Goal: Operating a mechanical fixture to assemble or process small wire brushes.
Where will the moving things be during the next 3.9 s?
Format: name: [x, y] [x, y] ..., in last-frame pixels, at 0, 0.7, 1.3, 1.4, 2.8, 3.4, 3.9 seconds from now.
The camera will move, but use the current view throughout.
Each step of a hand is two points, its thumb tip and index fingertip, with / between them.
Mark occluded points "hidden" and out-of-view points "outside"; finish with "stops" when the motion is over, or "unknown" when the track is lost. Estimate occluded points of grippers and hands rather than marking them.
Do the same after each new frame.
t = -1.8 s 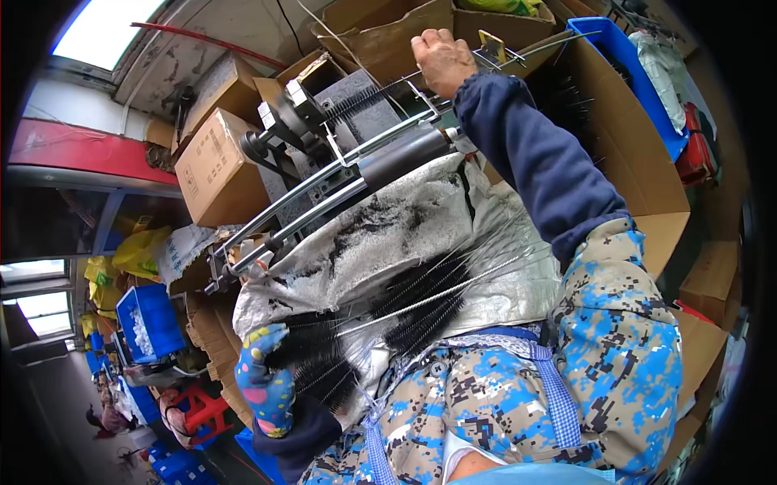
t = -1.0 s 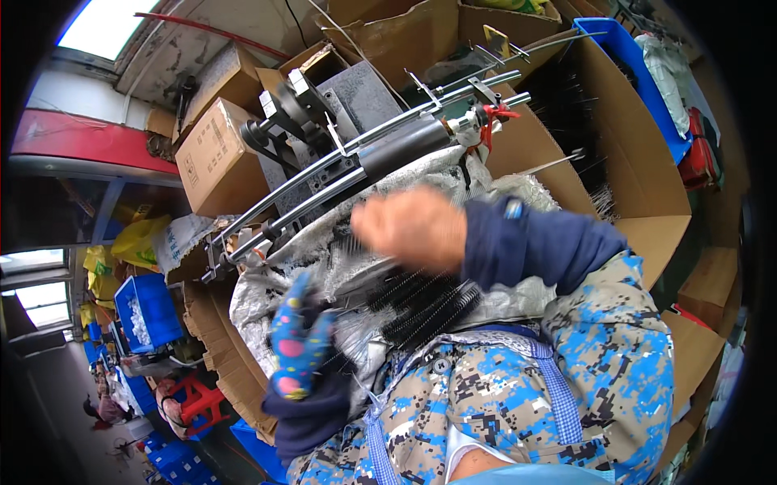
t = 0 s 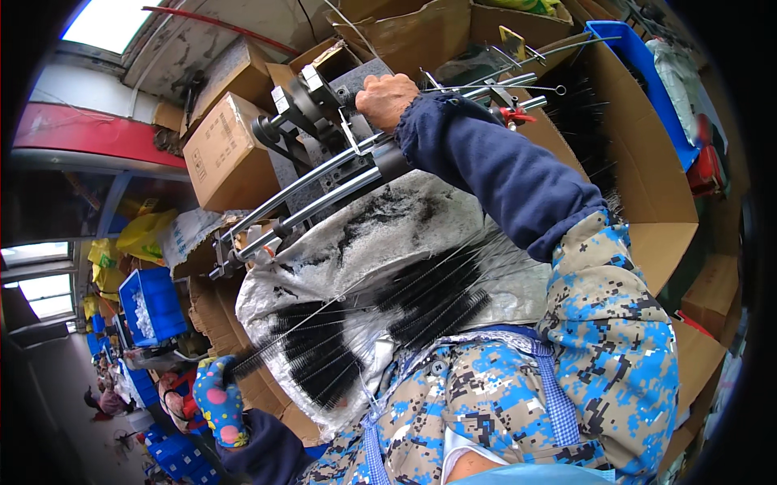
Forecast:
black-bristled wire brush: [427, 93] [417, 93] [382, 89] [384, 88] [414, 84] hidden hidden
black-bristled wire brush: [301, 325] [345, 328] [358, 336] [355, 339] [312, 300] [464, 152] [417, 96]
left hand: [231, 373]/[234, 359] [283, 368]/[290, 346] [301, 369]/[305, 350] [297, 371]/[300, 352] [262, 350]/[252, 335] [310, 322]/[294, 292] [280, 339]/[282, 323]
right hand: [371, 107]/[369, 103] [361, 112]/[358, 110] [401, 88]/[395, 75] [407, 91]/[400, 72] [464, 76]/[463, 78] [381, 184]/[378, 176] [364, 118]/[359, 115]

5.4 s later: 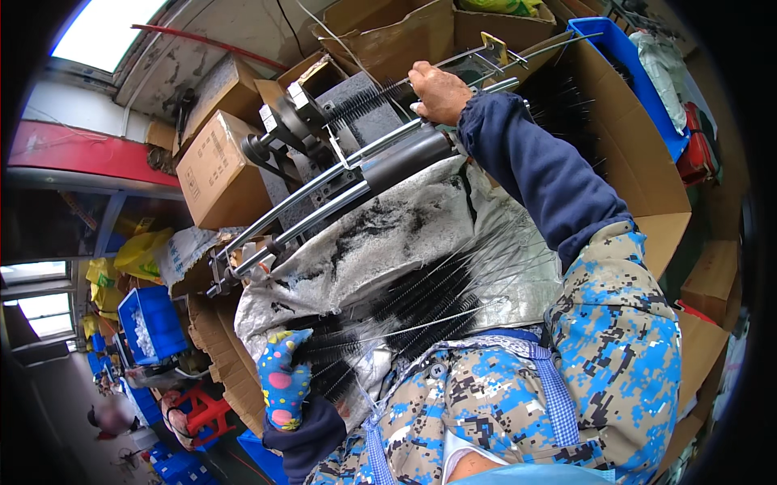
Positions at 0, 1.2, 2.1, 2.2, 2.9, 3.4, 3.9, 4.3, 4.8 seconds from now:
sliding metal carriage with grey cylinder: [406, 158] [345, 196] [378, 169] [378, 169] [378, 169] [378, 169] [378, 169] [378, 169] [394, 160]
black-bristled wire brush: [386, 91] [335, 118] [396, 89] [418, 101] hidden hidden hidden hidden hidden
black-bristled wire brush: [364, 339] [364, 339] [305, 317] [270, 310] [408, 88] [413, 96] [407, 90] [392, 85] [377, 92]
black-bristled wire brush: hidden hidden hidden hidden hidden [290, 344] [312, 350] [367, 335] [354, 332]
left hand: [302, 363]/[306, 334] [298, 369]/[301, 339] [258, 355]/[247, 329] [240, 368]/[228, 345] [294, 342]/[286, 320] [232, 362]/[237, 346] [241, 370]/[244, 349] [306, 349]/[312, 323] [296, 353]/[302, 325]
right hand: [415, 106]/[415, 81] [359, 132]/[356, 118] [450, 76]/[446, 76] [472, 82]/[469, 82] [353, 117]/[350, 114] [356, 116]/[354, 114] [355, 112]/[351, 110] [347, 111]/[342, 111] [407, 110]/[404, 83]

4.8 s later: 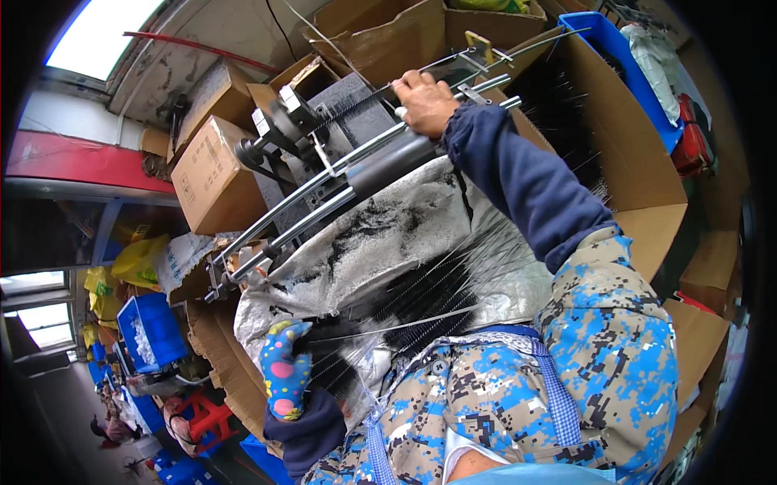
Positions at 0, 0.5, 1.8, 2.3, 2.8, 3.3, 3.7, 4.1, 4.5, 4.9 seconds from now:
sliding metal carriage with grey cylinder: [391, 162] [326, 205] [375, 172] [375, 172] [375, 172] [375, 172] [395, 162] [396, 158] [380, 169] [342, 194]
black-bristled wire brush: [370, 96] [315, 128] hidden hidden hidden hidden hidden hidden hidden hidden
black-bristled wire brush: [358, 335] [365, 347] [402, 274] [401, 95] [404, 97] [380, 86] [374, 95] [376, 92] [364, 99] [327, 119]
black-bristled wire brush: hidden hidden hidden hidden [288, 347] [366, 332] [359, 333] [377, 340] [377, 340] [372, 346]
left hand: [302, 358]/[307, 330] [299, 372]/[302, 345] [355, 311]/[344, 283] [304, 341]/[296, 324] [236, 382]/[236, 365] [299, 361]/[305, 333] [298, 364]/[302, 339] [314, 367]/[319, 341] [317, 365]/[322, 341] [309, 377]/[313, 352]
right hand: [401, 112]/[397, 85] [346, 144]/[339, 128] [367, 302]/[341, 279] [348, 126]/[340, 122] [349, 123]/[346, 118] [346, 113]/[341, 112] [403, 107]/[400, 80] [406, 106]/[407, 86] [397, 113]/[390, 92] [355, 132]/[352, 112]

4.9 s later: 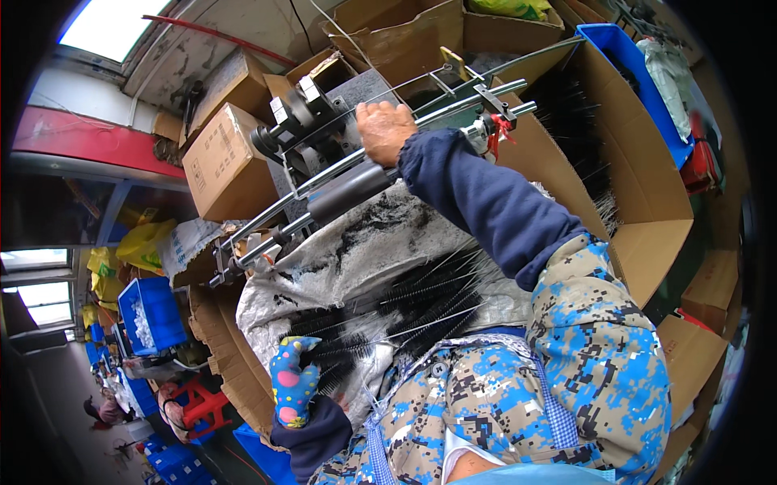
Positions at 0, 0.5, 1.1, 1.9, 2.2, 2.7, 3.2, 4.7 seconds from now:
sliding metal carriage with grey cylinder: [351, 190] [385, 168] [384, 170] [384, 170] [384, 170] [384, 170] [384, 170] [403, 160]
black-bristled wire brush: [340, 116] [372, 100] [440, 257] hidden hidden hidden hidden hidden
black-bristled wire brush: [374, 341] [357, 348] [271, 311] [422, 104] [420, 103] [403, 98] [397, 96] [384, 94]
black-bristled wire brush: hidden hidden hidden hidden [312, 331] [360, 332] [381, 331] [379, 330]
left hand: [310, 369]/[316, 344] [297, 376]/[294, 350] [254, 367]/[240, 346] [302, 344]/[300, 320] [263, 357]/[268, 341] [295, 357]/[308, 328] [313, 350]/[331, 322] [330, 347]/[342, 321]
right hand: [367, 130]/[364, 111] [404, 112]/[399, 98] [493, 213]/[473, 203] [367, 122]/[361, 117] [365, 120]/[362, 118] [357, 116]/[354, 113] [347, 121]/[345, 116] [416, 111]/[407, 84]

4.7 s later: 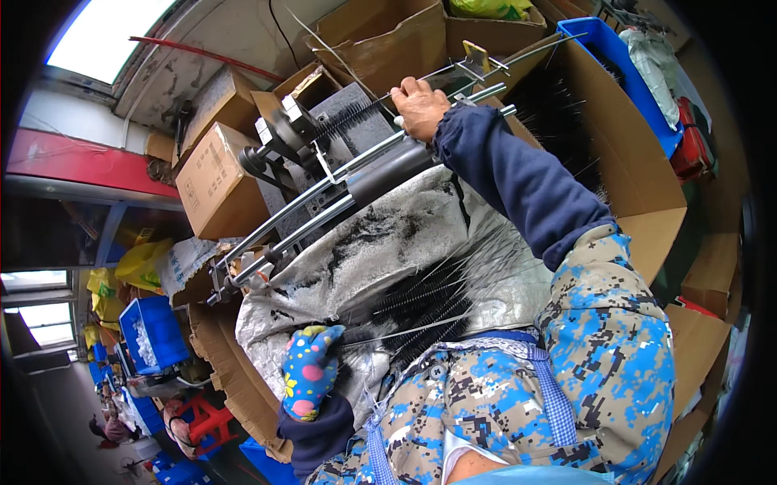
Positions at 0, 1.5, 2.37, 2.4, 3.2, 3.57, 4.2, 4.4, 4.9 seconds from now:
sliding metal carriage with grey cylinder: [390, 171] [373, 175] [373, 175] [373, 175] [373, 175] [395, 163] [329, 212] [304, 226] [372, 181]
black-bristled wire brush: [370, 105] [427, 239] hidden hidden hidden hidden hidden hidden hidden
black-bristled wire brush: [376, 339] [237, 294] [408, 106] [407, 107] [383, 98] [382, 98] [322, 135] [301, 148] [377, 100]
black-bristled wire brush: hidden hidden [321, 332] [315, 334] [352, 342] [349, 348] [360, 347] [356, 343] [344, 304]
left hand: [329, 359]/[339, 333] [248, 369]/[230, 342] [284, 352]/[284, 335] [277, 352]/[278, 335] [288, 372]/[287, 348] [284, 381]/[281, 357] [287, 387]/[285, 361] [288, 380]/[286, 353] [279, 355]/[265, 331]
right hand: [402, 121]/[393, 94] [486, 180]/[468, 173] [368, 127]/[362, 126] [371, 125]/[365, 125] [358, 116]/[351, 115] [416, 110]/[414, 84] [346, 151]/[341, 134] [332, 162]/[326, 146] [433, 80]/[429, 76]

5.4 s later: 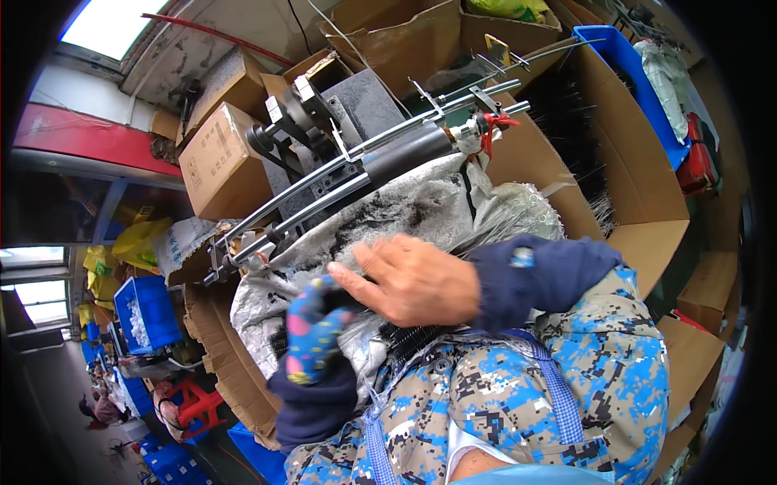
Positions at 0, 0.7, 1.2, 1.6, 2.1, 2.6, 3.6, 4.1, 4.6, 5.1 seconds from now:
sliding metal carriage with grey cylinder: [406, 150] [406, 150] [406, 150] [406, 150] [388, 167] [311, 208] [390, 161] stops
black-bristled wire brush: [407, 257] [421, 95] [407, 94] [394, 84] [374, 98] [313, 128] hidden hidden hidden hidden
black-bristled wire brush: hidden hidden [302, 331] [306, 326] [329, 292] [339, 294] [340, 252] [425, 94] [433, 97] [402, 81]
black-bristled wire brush: hidden hidden hidden hidden hidden hidden hidden hidden [304, 334] [335, 336]
left hand: [343, 315]/[335, 276] [299, 351]/[301, 325] [249, 359]/[257, 340] [241, 347]/[251, 330] [263, 338]/[274, 310] [275, 348]/[284, 313] [289, 322]/[281, 291] [299, 335]/[289, 312] [250, 357]/[257, 338] [262, 358]/[271, 333]
right hand: [383, 283]/[355, 261] [372, 112]/[370, 110] [362, 109]/[362, 106] [376, 97]/[371, 93] [408, 111]/[405, 92] [342, 146]/[339, 128] [436, 228]/[405, 203] [375, 109]/[371, 107] [381, 109]/[377, 108] [369, 99]/[361, 100]

